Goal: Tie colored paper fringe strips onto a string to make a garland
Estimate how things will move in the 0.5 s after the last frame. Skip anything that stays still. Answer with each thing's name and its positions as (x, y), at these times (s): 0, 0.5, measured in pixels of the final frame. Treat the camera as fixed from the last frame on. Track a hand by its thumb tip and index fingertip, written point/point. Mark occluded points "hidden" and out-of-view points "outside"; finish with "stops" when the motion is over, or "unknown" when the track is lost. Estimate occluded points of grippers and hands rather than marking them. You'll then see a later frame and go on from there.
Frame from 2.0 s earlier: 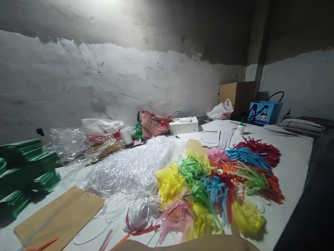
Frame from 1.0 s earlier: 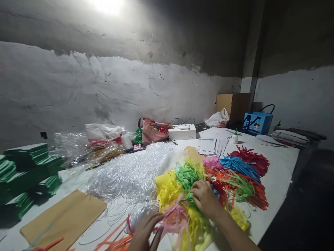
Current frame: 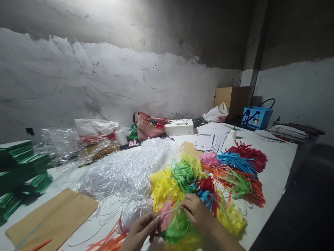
green paper tassel: (178, 227) outside
white string: (170, 211) (173, 196)
left hand: (161, 218)/(161, 230) outside
right hand: (181, 207)/(179, 211) (199, 176)/(198, 181)

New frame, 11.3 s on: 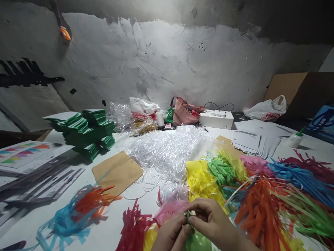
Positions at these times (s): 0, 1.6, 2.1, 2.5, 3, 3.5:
green paper tassel: (197, 241) (199, 232) (194, 234) (191, 233) (224, 224) (231, 220)
pink paper tassel: (170, 211) (170, 211) (170, 211) (170, 211) (170, 211) (167, 224)
white string: (237, 191) (237, 191) (237, 191) (185, 215) (160, 199) (151, 210)
right hand: (189, 220)/(182, 215) (206, 208)/(203, 206) (195, 215)/(192, 204) (191, 213)/(188, 201) (227, 187)/(225, 180) (166, 204)/(164, 211)

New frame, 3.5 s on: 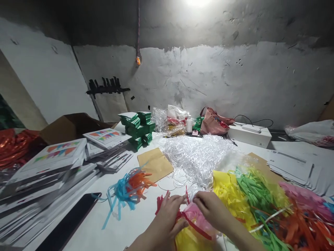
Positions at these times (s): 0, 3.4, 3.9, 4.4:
yellow paper tassel: (192, 241) hidden (204, 229) (208, 233)
pink paper tassel: (197, 218) hidden hidden (197, 227)
red paper tassel: (162, 206) (162, 206) (162, 206) (184, 200)
white string: (187, 199) (209, 206) (207, 213) (203, 208)
right hand: (197, 200)/(194, 206) (214, 211)/(218, 225) (208, 217)/(210, 229) (205, 221)/(207, 228)

